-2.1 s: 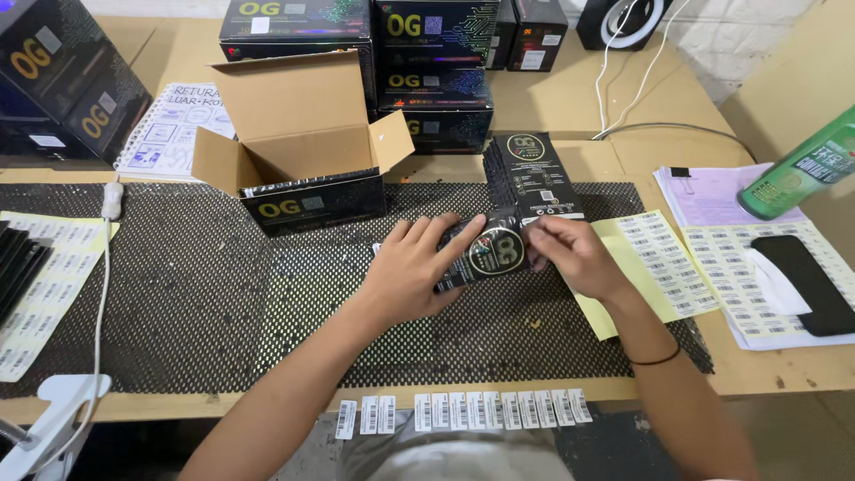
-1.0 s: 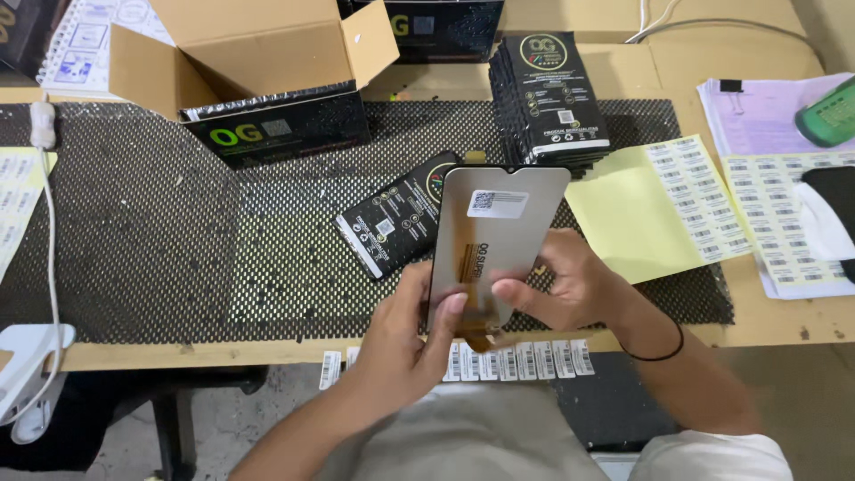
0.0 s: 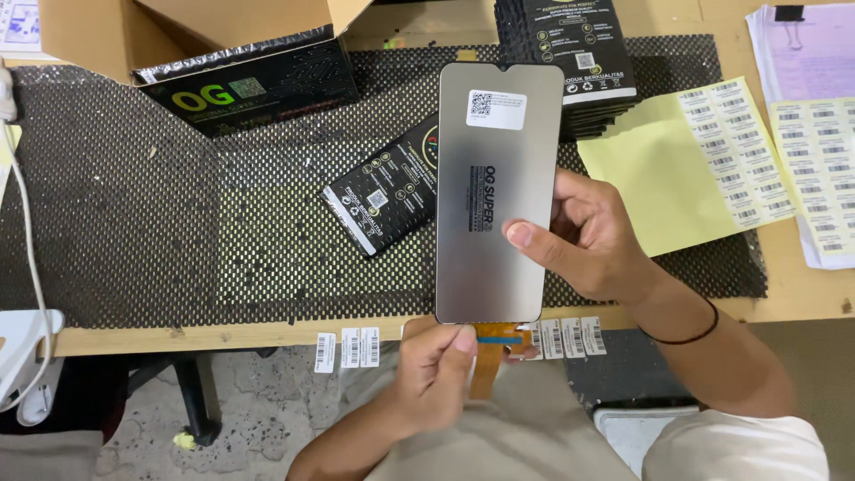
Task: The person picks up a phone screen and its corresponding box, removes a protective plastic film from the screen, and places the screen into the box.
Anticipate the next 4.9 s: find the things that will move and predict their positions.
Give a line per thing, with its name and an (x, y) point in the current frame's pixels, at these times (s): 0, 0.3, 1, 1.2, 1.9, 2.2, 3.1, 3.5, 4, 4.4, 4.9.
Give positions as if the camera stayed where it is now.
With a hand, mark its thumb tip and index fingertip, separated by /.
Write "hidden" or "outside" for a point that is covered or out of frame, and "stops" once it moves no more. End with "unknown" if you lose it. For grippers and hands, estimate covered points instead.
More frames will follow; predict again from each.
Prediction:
phone screen with orange flex cable: (497, 194) (484, 199) (489, 183) (524, 154) (580, 97) (572, 99) (492, 194) (506, 194) (490, 187) (468, 234) (424, 191)
left hand: (470, 333)/(447, 371) (505, 333)/(514, 335) (516, 307)/(518, 335) (498, 309)/(512, 320) (493, 357)/(511, 341) (506, 373)/(517, 367) (514, 325)/(521, 325) (517, 319)/(512, 328) (497, 296)/(507, 302) (507, 274)/(516, 269) (345, 262)/(324, 234)
right hand: (513, 229)/(507, 217) (504, 229)/(493, 213) (507, 213)/(493, 197) (530, 187)/(527, 189) (589, 122)/(580, 105) (580, 122)/(578, 127) (534, 242)/(496, 208) (535, 258)/(504, 226) (518, 234)/(510, 238) (488, 209)/(503, 265) (518, 165)/(510, 90)

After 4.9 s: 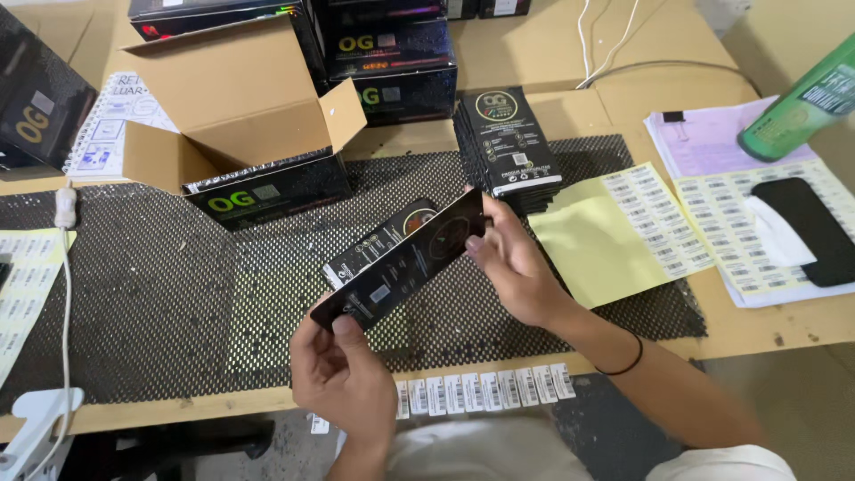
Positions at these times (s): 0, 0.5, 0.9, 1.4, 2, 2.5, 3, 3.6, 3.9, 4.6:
phone screen with orange flex cable: (401, 263) (459, 272) (430, 291) (426, 274) (428, 292) (423, 298) (475, 306) (466, 329) (445, 315) (471, 314)
clear printed protective film: (403, 265) (459, 272) (423, 346) (520, 369) (499, 374) (497, 375) (495, 297) (483, 319) (506, 322) (471, 314)
left hand: (340, 321)/(324, 302) (472, 347)/(420, 304) (455, 350)/(419, 314) (454, 362)/(388, 317) (451, 375)/(390, 325) (445, 375)/(385, 323) (452, 367)/(445, 295) (383, 325)/(424, 300) (381, 359)/(424, 339) (404, 378)/(439, 329)
right hand: (470, 240)/(461, 189) (503, 200)/(500, 194) (456, 406)/(452, 397) (594, 336)/(593, 336) (549, 338)/(543, 336) (553, 336)/(546, 334) (547, 238)/(552, 248) (579, 252)/(573, 252) (594, 297)/(597, 282) (439, 404)/(426, 394)

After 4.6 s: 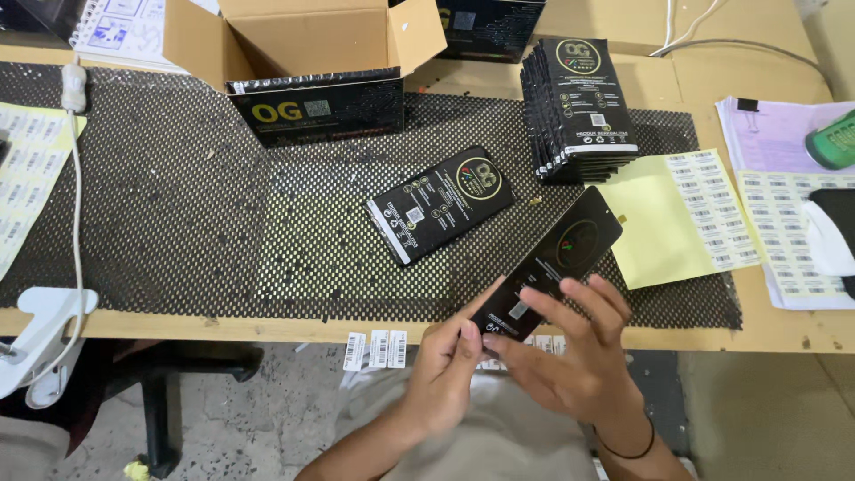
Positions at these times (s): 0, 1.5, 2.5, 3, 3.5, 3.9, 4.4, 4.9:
black OG screen sleeve: (440, 204) (440, 204) (440, 204) (440, 204) (440, 204) (440, 204) (440, 204) (462, 190)
phone screen with orange flex cable: (548, 270) (569, 351) (499, 294) (496, 289) (509, 294) (537, 316) (593, 306) (597, 261)
white barcode sticker: hidden hidden (617, 349) (561, 319) (511, 283) (539, 306) (608, 286) (613, 240)
left hand: (473, 325)/(501, 281) (539, 388)/(556, 350) (504, 357)/(496, 313) (502, 348)/(491, 296) (510, 351)/(501, 323) (524, 368)/(518, 343) (475, 320)/(475, 256) (484, 236)/(456, 143)
right hand: (501, 356)/(487, 343) (624, 302)/(614, 289) (591, 350)/(631, 360) (537, 314)/(574, 334) (511, 287)/(546, 262) (519, 306)/(563, 257) (624, 295)/(642, 249) (626, 260)/(682, 220)

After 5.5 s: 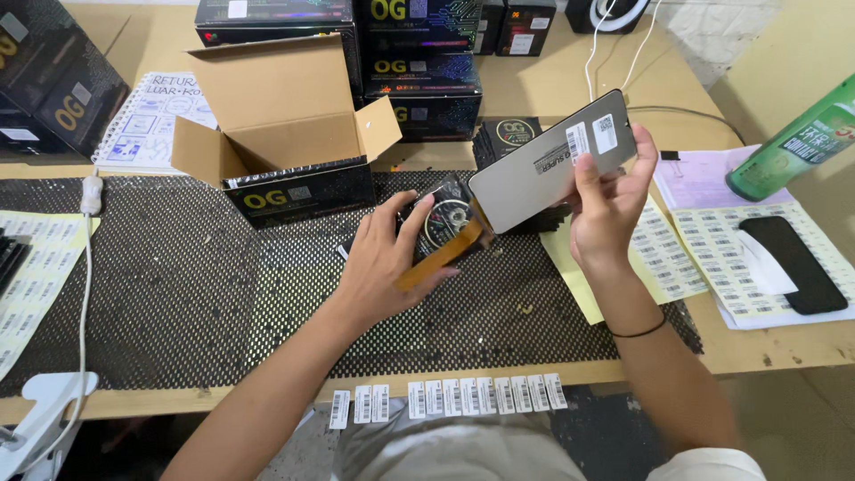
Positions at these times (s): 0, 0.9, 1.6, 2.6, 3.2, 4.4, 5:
black OG screen sleeve: (425, 227) (438, 233) (319, 148) (294, 169) stops
black OG screen sleeve: (513, 136) (513, 136) (513, 136) (541, 155) (424, 210) (449, 247) (403, 234)
phone screen with orange flex cable: hidden hidden hidden hidden hidden (582, 187) (516, 272)
left hand: (455, 263)/(432, 193) (453, 280)/(428, 186) (306, 161)/(317, 133) (359, 177)/(347, 144) (464, 259)/(394, 161) (433, 291)/(444, 216) (483, 326)/(465, 343)
right hand: (588, 159)/(636, 131) (475, 236)/(480, 210) (531, 180)/(535, 161) (554, 170)/(574, 155) (437, 297)/(439, 240) (659, 148)/(636, 186) (560, 216)/(556, 239)

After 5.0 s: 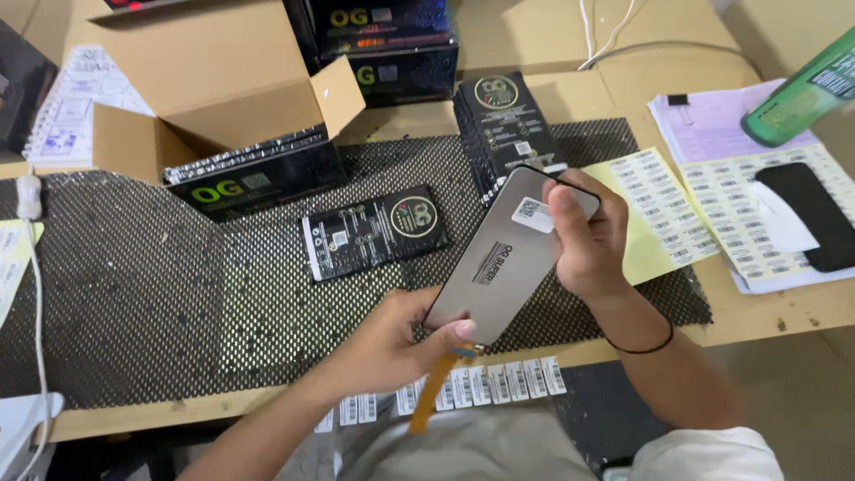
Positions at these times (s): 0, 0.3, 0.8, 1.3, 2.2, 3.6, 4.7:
phone screen with orange flex cable: (508, 259) (441, 268) (448, 257) (455, 237) (453, 241) (486, 184) (455, 245)
left hand: (471, 327)/(453, 344) (454, 349)/(458, 354) (493, 370)/(476, 362) (460, 351)/(502, 365) (497, 353)/(507, 362) (504, 422)/(504, 404) (472, 348)/(499, 367)
right hand: (557, 189)/(554, 215) (460, 312)/(468, 317) (467, 289)/(495, 308) (475, 265)/(493, 283) (471, 264)/(455, 253) (498, 196)/(483, 185) (484, 253)/(480, 280)

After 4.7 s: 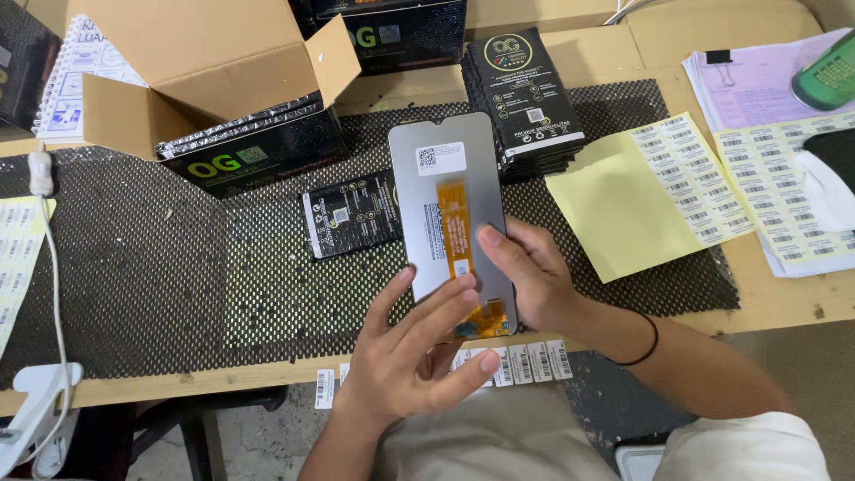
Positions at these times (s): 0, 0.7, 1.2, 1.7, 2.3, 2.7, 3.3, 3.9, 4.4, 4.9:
phone screen with orange flex cable: (454, 224) (454, 235) (438, 236) (388, 234) (442, 266) (424, 241) (420, 217) (443, 264) (444, 273) (386, 235)
clear printed protective film: hidden hidden hidden (388, 234) (442, 266) (491, 352) (526, 302) (529, 329) (518, 335) (497, 313)
left hand: (469, 333)/(495, 355) (477, 333)/(483, 327) (449, 296)/(461, 279) (347, 303)/(337, 279) (455, 330)/(445, 314) (443, 327)/(406, 298) (451, 319)/(380, 259) (464, 346)/(413, 302) (463, 352)/(401, 306) (429, 319)/(352, 272)
right hand: (486, 233)/(482, 262) (484, 239)/(493, 268) (457, 223)/(465, 259) (475, 195)/(466, 150) (442, 239)/(454, 231) (597, 362)/(600, 340) (630, 250)/(632, 237) (610, 268)/(616, 254) (589, 276)/(590, 256) (583, 262)/(576, 255)

